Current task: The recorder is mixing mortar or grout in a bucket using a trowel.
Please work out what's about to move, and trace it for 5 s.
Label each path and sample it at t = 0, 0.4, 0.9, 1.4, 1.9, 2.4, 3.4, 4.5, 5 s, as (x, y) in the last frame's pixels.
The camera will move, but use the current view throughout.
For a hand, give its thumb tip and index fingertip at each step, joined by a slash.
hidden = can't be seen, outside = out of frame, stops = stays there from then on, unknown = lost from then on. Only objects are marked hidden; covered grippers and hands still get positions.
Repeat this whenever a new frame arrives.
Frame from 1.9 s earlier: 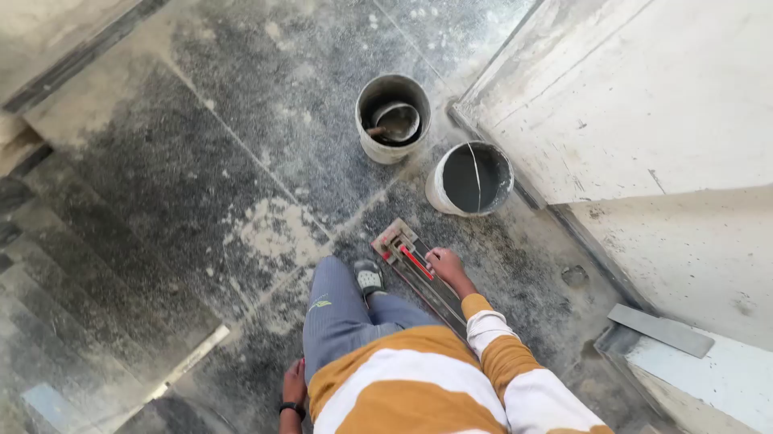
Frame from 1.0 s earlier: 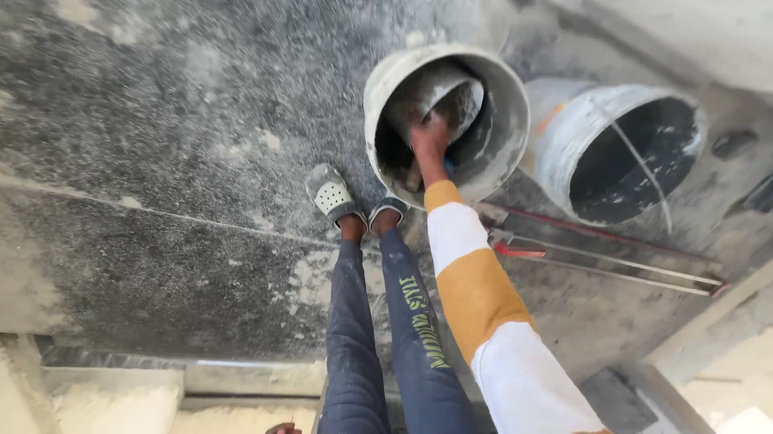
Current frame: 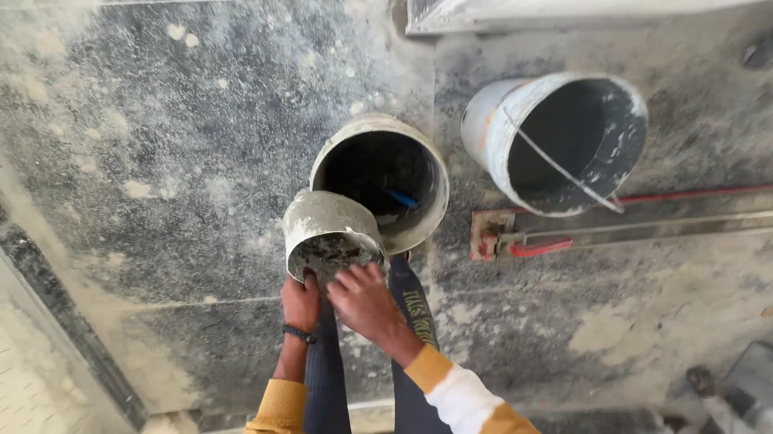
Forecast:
small cement-stained white tub: (332, 237) (327, 248) (302, 232) (527, 203) (554, 154) stops
wooden-handled trowel: (350, 256) (351, 283) (452, 292) (543, 329) (537, 326) (339, 304) (263, 244) (235, 255) (249, 269)
left hand: (306, 266)/(308, 268) (303, 273)/(307, 274) (281, 263)/(287, 256) (496, 213)/(497, 221) (579, 210)/(564, 207) (357, 329)/(378, 331) (284, 274)/(299, 282) (251, 283)/(262, 292) (260, 298)/(270, 307)
right hand: (335, 292)/(338, 287) (346, 301)/(350, 319) (445, 348)/(430, 360) (520, 359)/(492, 372) (527, 368)/(503, 386) (384, 345)/(382, 368) (357, 198)/(362, 222) (367, 255)/(378, 215) (371, 289)/(379, 253)

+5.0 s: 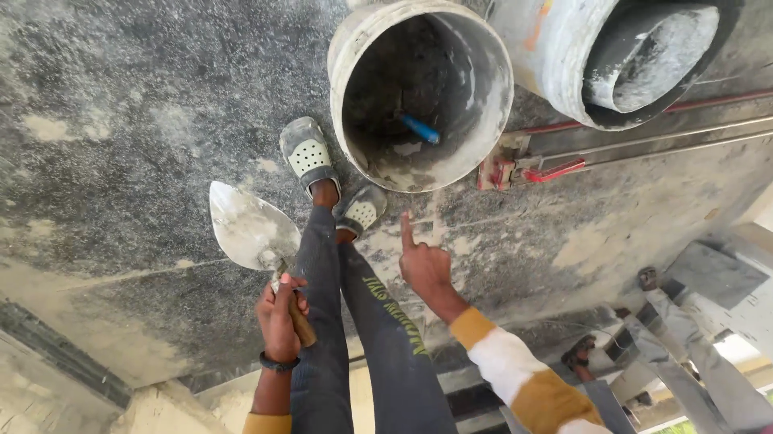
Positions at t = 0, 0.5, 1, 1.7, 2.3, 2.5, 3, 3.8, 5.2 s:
wooden-handled trowel: (263, 244) (343, 251) (493, 198) (401, 151) (353, 112) (272, 83) (277, 91) (293, 86) (299, 90)
blue-handled trowel: (415, 127) (415, 127) (415, 127) (415, 127) (415, 127) (396, 146) (368, 175) (413, 129) (418, 148)
cream mortar bucket with purple label: (420, 94) (420, 94) (420, 94) (420, 94) (420, 94) (420, 94) (420, 94) (415, 65) (428, 78)
left hand: (283, 277)/(295, 286) (364, 291)/(380, 298) (397, 292)/(379, 267) (337, 245)/(335, 243) (361, 180)/(348, 165) (312, 140)/(303, 141) (314, 137)/(305, 139) (333, 131)/(317, 133) (335, 137)/(319, 136)
right hand: (407, 248)/(417, 206) (422, 283)/(420, 270) (528, 238)/(542, 219) (397, 191)/(386, 205) (421, 132)/(425, 127) (390, 140)/(393, 141) (354, 153)/(353, 158) (414, 157)/(415, 160) (399, 164)/(402, 168)

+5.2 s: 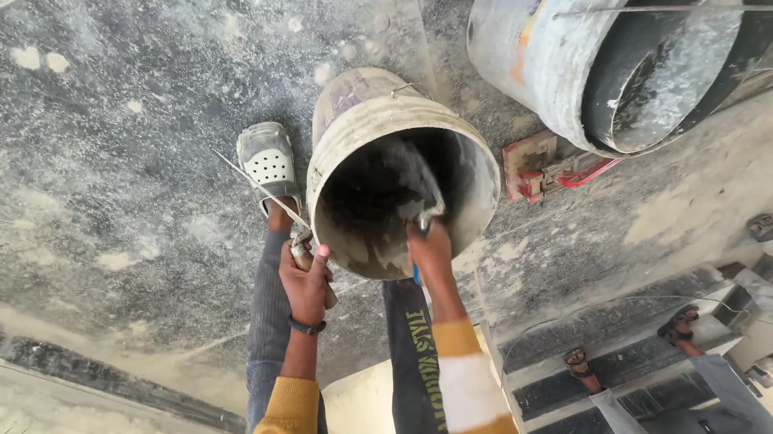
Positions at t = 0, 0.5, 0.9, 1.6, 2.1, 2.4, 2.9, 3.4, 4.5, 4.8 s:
wooden-handled trowel: (280, 207) (292, 211) (297, 210) (295, 213) (287, 215) (287, 206) (287, 223) (289, 209) (294, 211) (288, 206)
blue-handled trowel: (426, 203) (436, 197) (390, 195) (392, 195) (385, 176) (412, 198) (411, 197) (383, 167) (374, 224) (419, 179)
cream mortar bucket with purple label: (402, 177) (403, 183) (414, 178) (416, 173) (409, 175) (406, 174) (410, 183) (412, 173) (414, 180) (412, 163)
right hand: (409, 227)/(414, 227) (419, 206)/(434, 204) (388, 218)/(387, 212) (391, 175)/(392, 175) (384, 187)/(389, 186) (397, 214)/(393, 212) (397, 175)/(400, 175) (383, 183)/(388, 185) (361, 192)/(366, 200) (404, 196)/(411, 204)

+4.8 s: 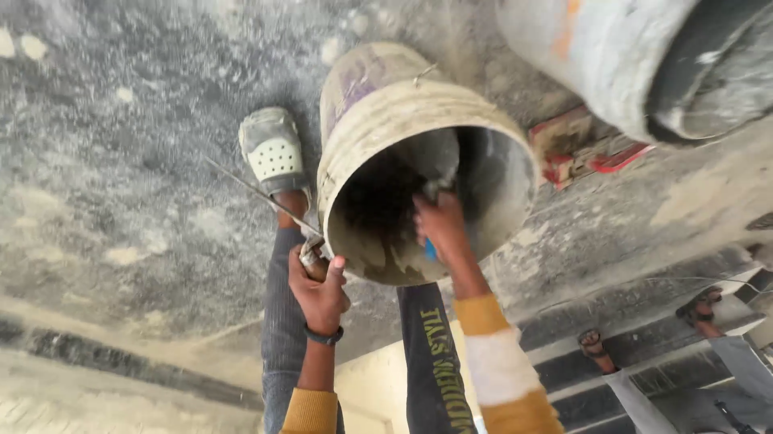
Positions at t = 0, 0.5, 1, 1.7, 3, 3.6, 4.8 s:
wooden-handled trowel: (290, 217) (274, 218) (282, 215) (267, 215) (275, 220) (274, 211) (260, 203)
blue-handled trowel: (432, 178) (387, 184) (409, 194) (398, 192) (384, 213) (423, 151) (383, 135)
cream mortar bucket with purple label: (428, 169) (408, 169) (417, 173) (405, 168) (407, 173) (406, 169) (405, 161)
left hand: (343, 256)/(322, 244) (332, 262)/(315, 250) (336, 258)/(320, 253) (324, 258)/(306, 246) (322, 260)/(315, 247) (318, 250)/(311, 238) (310, 248)/(301, 233)
right hand: (416, 196)/(424, 205) (390, 215)/(390, 210) (402, 217)/(405, 208) (402, 227)/(407, 214) (369, 224)/(377, 225) (406, 180)/(415, 180) (378, 163)/(376, 159)

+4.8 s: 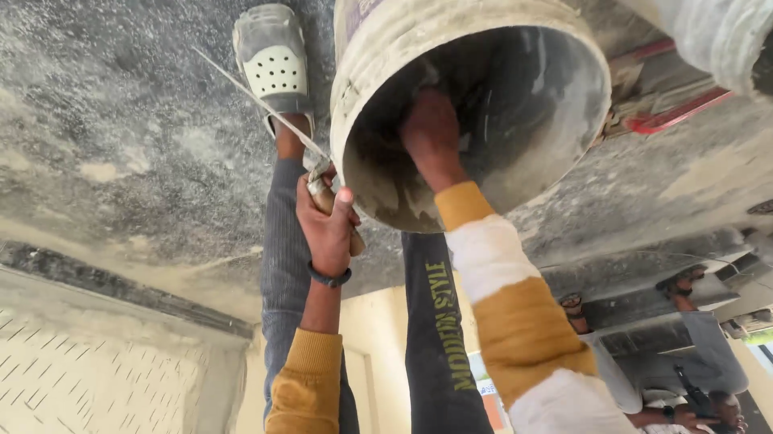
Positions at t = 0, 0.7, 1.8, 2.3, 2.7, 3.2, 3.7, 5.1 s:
wooden-handled trowel: (292, 130) (301, 136) (298, 148) (299, 147) (301, 158) (294, 149) (283, 135) (279, 152)
blue-handled trowel: (429, 77) (439, 120) (417, 164) (430, 132) (421, 149) (410, 97) (452, 140) (385, 158)
cream mortar bucket with purple label: (467, 102) (465, 109) (453, 107) (457, 117) (455, 128) (445, 116) stops
left hand: (346, 190)/(333, 174) (353, 196)/(339, 180) (340, 205)/(334, 194) (342, 214)/(328, 195) (346, 213)/(334, 193) (336, 212)/(322, 186) (330, 200)/(323, 185) (330, 205)/(314, 184)
right hand: (417, 110)/(416, 105) (432, 149)/(432, 135) (409, 171)/(415, 185) (415, 134)/(423, 147) (415, 121)/(418, 126) (403, 128)/(399, 133) (449, 183)/(458, 178) (368, 124)/(379, 131)

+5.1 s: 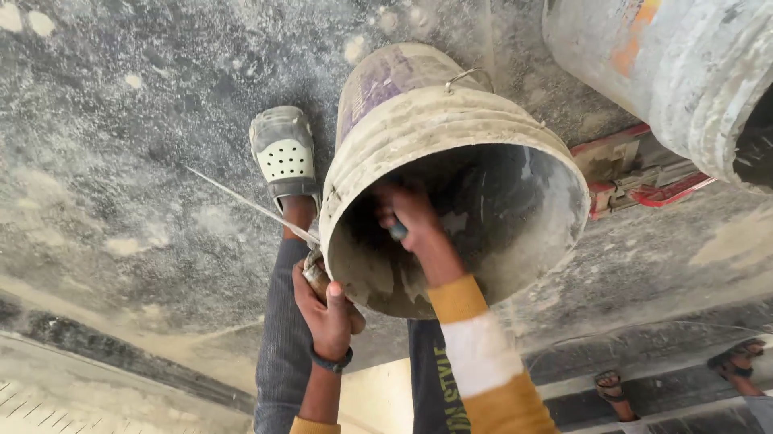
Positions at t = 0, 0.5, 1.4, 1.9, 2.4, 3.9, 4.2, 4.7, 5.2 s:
wooden-handled trowel: (285, 224) (281, 211) (285, 208) (283, 196) (287, 197) (288, 191) (284, 191) (294, 197) (297, 191)
blue-handled trowel: (394, 219) (436, 201) (463, 215) (469, 166) (429, 185) (463, 153) (446, 164) (468, 162) (470, 186)
left hand: (335, 281)/(320, 253) (336, 277)/(318, 252) (342, 273)/(326, 252) (338, 269)/(325, 246) (340, 264)/(325, 242) (341, 263)/(327, 238) (337, 262)/(323, 241) (343, 263)/(329, 241) (347, 264)/(332, 240)
right hand: (377, 187)/(388, 193) (414, 235)/(422, 249) (439, 243)/(446, 248) (454, 200)/(463, 192) (435, 214)/(437, 207) (446, 173)/(454, 169) (454, 179)/(456, 184) (465, 171)/(462, 177) (456, 204)/(462, 195)

